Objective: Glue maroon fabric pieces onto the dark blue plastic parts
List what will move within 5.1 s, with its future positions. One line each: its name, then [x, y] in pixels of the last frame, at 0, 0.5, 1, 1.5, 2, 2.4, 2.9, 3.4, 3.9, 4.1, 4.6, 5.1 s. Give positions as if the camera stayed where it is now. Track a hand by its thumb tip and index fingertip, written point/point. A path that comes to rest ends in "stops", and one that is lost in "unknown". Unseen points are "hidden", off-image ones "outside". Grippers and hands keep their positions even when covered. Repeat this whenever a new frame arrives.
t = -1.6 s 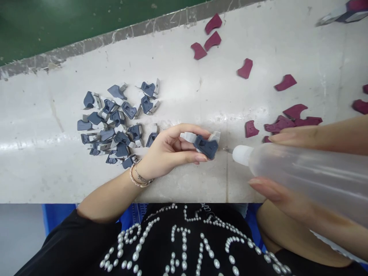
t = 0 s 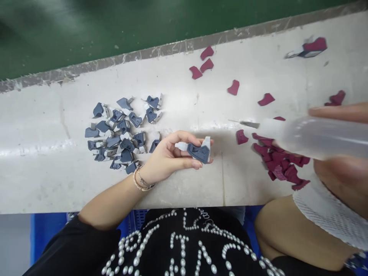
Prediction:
dark blue and grey plastic part: [198, 151] [202, 161] [204, 162] [201, 162] [203, 164] [202, 164] [204, 161] [203, 155] [202, 155] [203, 157] [207, 164] [204, 164]
maroon fabric piece: [266, 99] [266, 99] [266, 99] [266, 99] [266, 99] [266, 117] [264, 156] [206, 162] [204, 158] [205, 159] [208, 168] [206, 168]
maroon fabric piece: [233, 87] [233, 87] [233, 87] [248, 83] [175, 79] stops
left hand: [201, 167]/[198, 147] [208, 173]/[202, 157] [212, 173]/[204, 157] [211, 174]/[203, 156] [211, 174]/[204, 157] [212, 174]/[204, 157] [210, 175]/[202, 160] [203, 165]/[202, 154] [207, 168]/[205, 153] [207, 170]/[206, 155] [211, 180]/[210, 165] [208, 178]/[208, 163]

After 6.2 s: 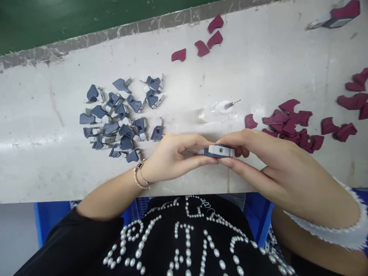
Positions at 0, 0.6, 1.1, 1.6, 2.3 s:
dark blue and grey plastic part: [217, 151] [213, 149] [218, 166] [189, 79] [181, 83]
maroon fabric piece: hidden [215, 156] [221, 171] [189, 77] [182, 81]
left hand: [219, 166]/[220, 154] [216, 165]/[210, 158] [221, 184]/[206, 171] [159, 99]/[156, 76] [147, 114]/[147, 108]
right hand: [223, 159]/[215, 150] [218, 156]/[215, 152] [243, 167]/[230, 159] [197, 65]/[197, 70] [211, 83]/[212, 83]

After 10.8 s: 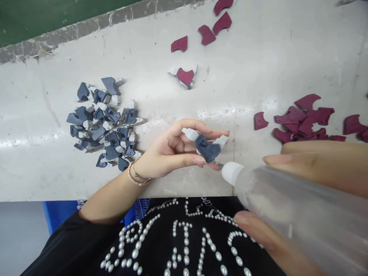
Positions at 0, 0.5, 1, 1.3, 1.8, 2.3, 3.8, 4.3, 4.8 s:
clear glue bottle with needle tip: hidden hidden hidden [236, 116] [236, 98] [218, 115] stops
dark blue and grey plastic part: [207, 147] [207, 150] [198, 154] [198, 154] [199, 139] [207, 151] [210, 155] stops
maroon fabric piece: [260, 121] [260, 121] hidden hidden hidden [254, 119] [210, 155] stops
left hand: [203, 159]/[211, 133] [206, 166]/[215, 136] [198, 172]/[199, 144] [201, 171]/[205, 125] [203, 155]/[205, 121] [214, 165]/[208, 147] [212, 172]/[210, 153] [211, 174]/[210, 152] [211, 173]/[211, 150]

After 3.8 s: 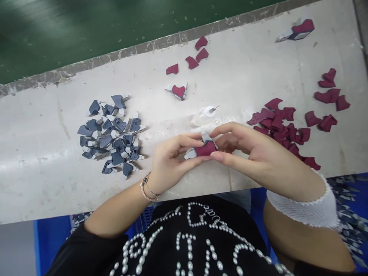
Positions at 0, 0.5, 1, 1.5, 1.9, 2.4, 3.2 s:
dark blue and grey plastic part: [204, 147] [203, 147] [204, 145] [204, 147] [205, 148] [206, 149] [208, 158]
left hand: [207, 162]/[203, 145] [206, 163]/[202, 143] [206, 162]/[203, 141] [206, 163]/[208, 148] [206, 163]/[210, 147] [204, 163]/[215, 149] [209, 165]/[206, 155]
right hand: [213, 155]/[210, 141] [212, 149]/[206, 140] [211, 149]/[207, 138] [207, 145]/[208, 144] [210, 142]/[208, 147] [208, 143]/[210, 151] [219, 163]/[205, 155]

